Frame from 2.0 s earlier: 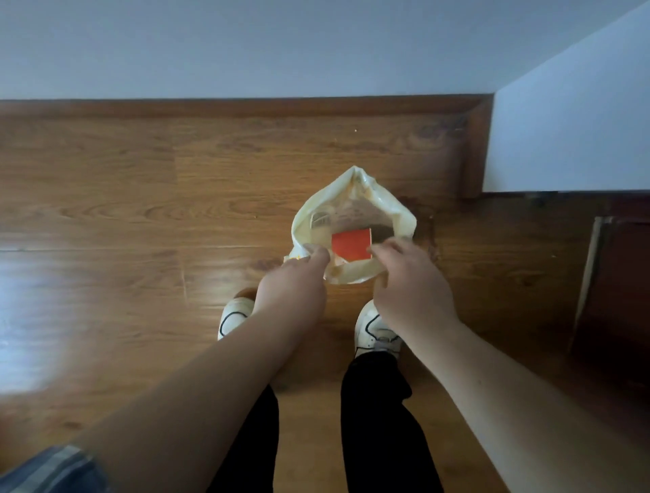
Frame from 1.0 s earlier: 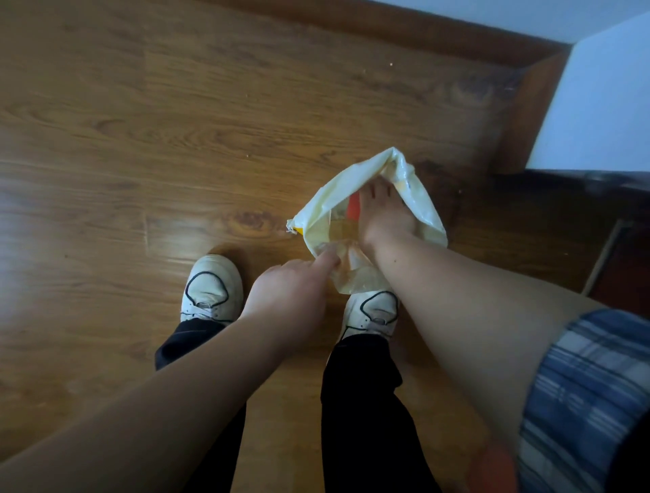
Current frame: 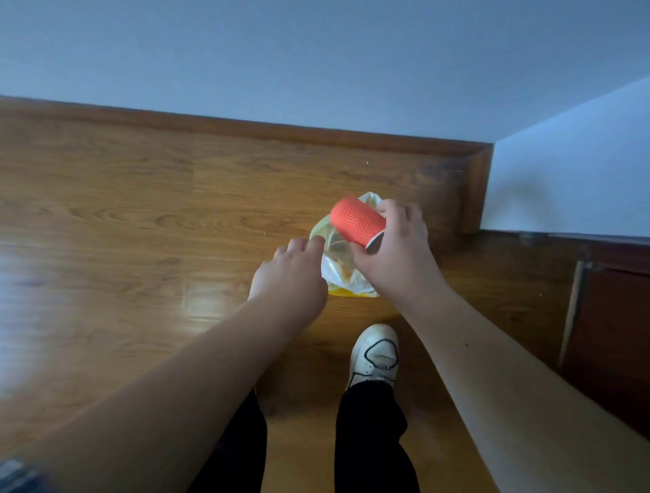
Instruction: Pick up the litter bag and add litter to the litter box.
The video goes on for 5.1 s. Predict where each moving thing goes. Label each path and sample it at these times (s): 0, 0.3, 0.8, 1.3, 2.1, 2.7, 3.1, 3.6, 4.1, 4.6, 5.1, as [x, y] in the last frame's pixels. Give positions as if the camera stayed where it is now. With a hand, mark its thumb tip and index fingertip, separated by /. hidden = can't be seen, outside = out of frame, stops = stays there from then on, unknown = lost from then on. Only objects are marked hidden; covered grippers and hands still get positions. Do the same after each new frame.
white and yellow plastic litter bag: [345, 254] [345, 254] [345, 254] [345, 254] [403, 296] hidden hidden hidden hidden hidden hidden
red paper cup: [357, 223] [306, 194] [265, 217] [272, 219] [272, 219] [272, 219] [272, 219] hidden hidden hidden hidden
left hand: [312, 271]/[319, 235] [266, 228]/[269, 201] [226, 252]/[225, 225] [254, 273]/[263, 242] [329, 358]/[345, 325] unknown
right hand: [348, 245]/[377, 206] [293, 201]/[316, 173] [254, 233]/[262, 203] [309, 238]/[315, 220] [461, 378]/[447, 362] unknown

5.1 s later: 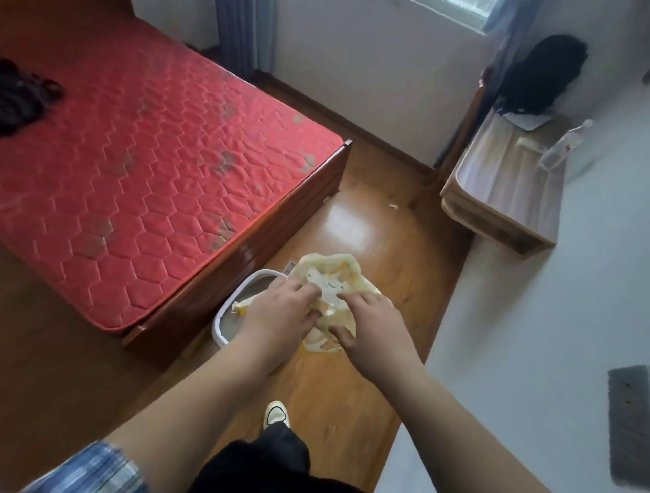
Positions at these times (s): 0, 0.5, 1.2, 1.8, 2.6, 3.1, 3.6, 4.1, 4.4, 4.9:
white and yellow plastic litter bag: [330, 295] [277, 250] [251, 306] [255, 298] stops
left hand: [321, 313]/[317, 299] [246, 271]/[248, 242] [235, 336]/[224, 325] [254, 310]/[250, 301] [247, 316]/[245, 308] [242, 318]/[243, 310] [256, 305]/[254, 307] [261, 304]/[260, 306] stops
right hand: [330, 320]/[337, 288] [284, 270]/[284, 269] [285, 305]/[275, 305] [281, 295]/[281, 301] [279, 296]/[283, 299] [278, 306]/[278, 307] [282, 315]/[283, 317] stops

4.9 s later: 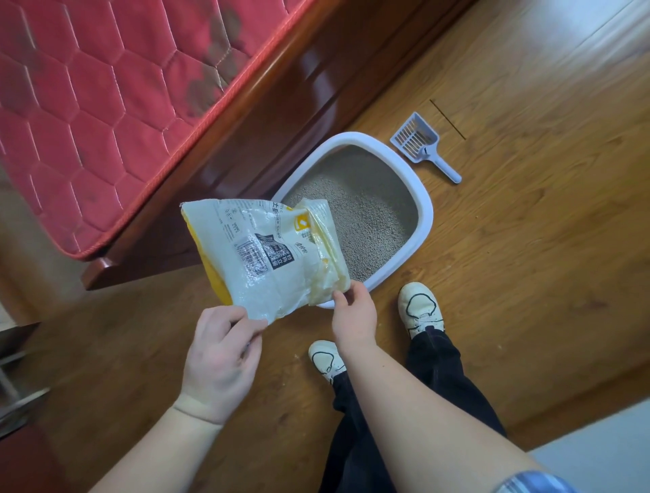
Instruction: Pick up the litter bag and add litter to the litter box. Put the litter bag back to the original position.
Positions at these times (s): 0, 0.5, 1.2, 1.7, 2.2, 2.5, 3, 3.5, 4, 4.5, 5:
white and yellow plastic litter bag: [268, 254] [280, 256] [276, 253] [269, 249] [268, 247] [263, 248] [267, 252] [263, 274] outside hidden hidden
left hand: [252, 323]/[257, 320] [283, 327]/[287, 327] [287, 339]/[300, 333] [291, 333]/[303, 331] [292, 327]/[301, 327] [283, 331]/[290, 327] [241, 319]/[240, 303] [229, 334]/[230, 307] outside unknown
right hand: [339, 292]/[336, 292] [344, 296]/[341, 297] [340, 287]/[335, 280] [340, 278]/[334, 269] [344, 279]/[338, 268] [340, 275]/[335, 265] [331, 269]/[326, 265] [298, 283]/[291, 277] outside unknown

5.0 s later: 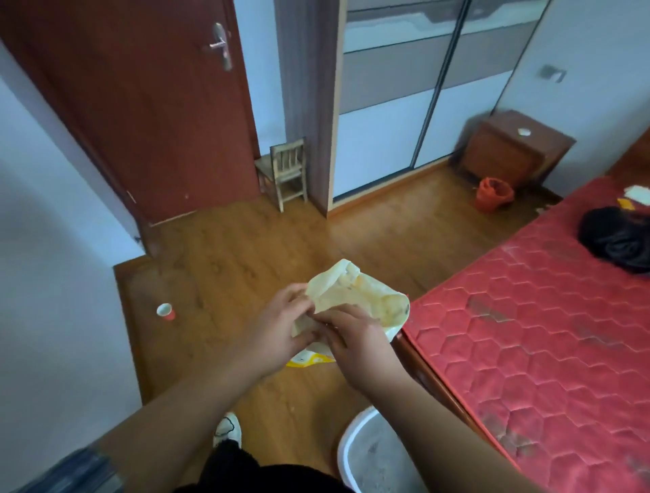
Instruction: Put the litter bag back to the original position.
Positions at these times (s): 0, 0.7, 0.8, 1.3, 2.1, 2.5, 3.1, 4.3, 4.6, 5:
white and yellow plastic litter bag: [350, 303] [151, 205] [150, 196] [182, 156] [99, 161] [93, 194] [132, 264] [134, 274] stops
left hand: [320, 332]/[312, 319] [106, 220]/[90, 210] [106, 208]/[92, 198] [150, 156]/[146, 142] [84, 169]/[76, 156] [81, 198]/[75, 195] [138, 262]/[130, 270] [154, 265]/[146, 276] [168, 302]/[162, 315] [160, 303]/[158, 313]
right hand: [325, 328]/[315, 320] [192, 172]/[194, 179] [183, 171]/[184, 175] [209, 138]/[207, 139] [108, 135]/[104, 134] [85, 168]/[85, 169] [128, 247]/[123, 250] [139, 258]/[136, 265] [162, 296]/[148, 306] [161, 302]/[150, 311]

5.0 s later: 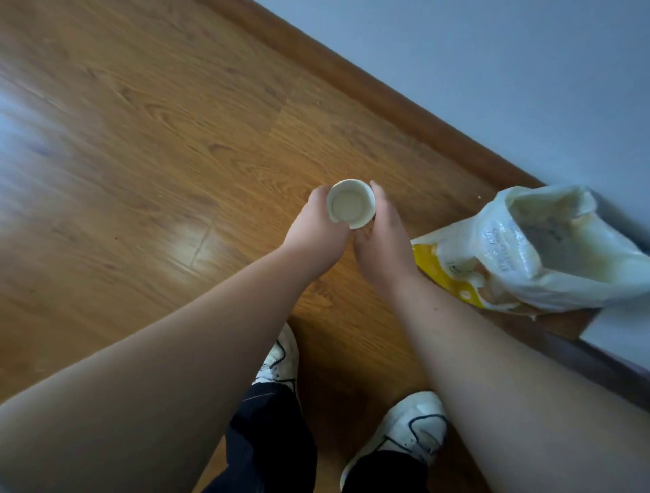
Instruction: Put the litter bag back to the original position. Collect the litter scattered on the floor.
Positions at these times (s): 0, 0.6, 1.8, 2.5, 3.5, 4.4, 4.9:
red paper cup: [350, 204] outside hidden hidden hidden hidden hidden
left hand: [344, 215]/[337, 188] [614, 248]/[641, 161] unknown
right hand: [361, 224]/[375, 182] outside unknown

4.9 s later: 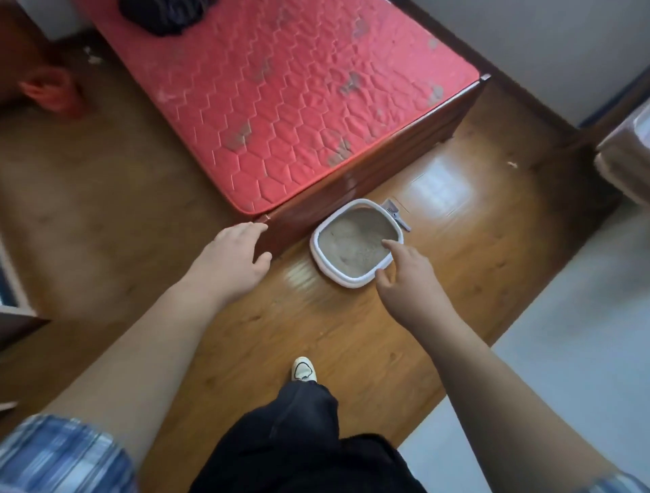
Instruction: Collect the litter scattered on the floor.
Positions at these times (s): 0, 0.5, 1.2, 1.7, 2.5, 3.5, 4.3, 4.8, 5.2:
left hand: [269, 251]/[265, 223] [252, 247]/[245, 235] [280, 279]/[276, 271] [276, 284]/[277, 276] [263, 295]/[268, 293] [242, 329]/[247, 330] [241, 321]/[247, 322] [245, 310]/[252, 312] [231, 328]/[238, 327]
right hand: [378, 266]/[384, 237] [318, 233]/[314, 219] [298, 273]/[294, 269] [297, 257]/[295, 254] [274, 285]/[269, 284] [276, 344]/[263, 342] [277, 336]/[265, 328] [280, 310]/[274, 298] [269, 349]/[257, 342]

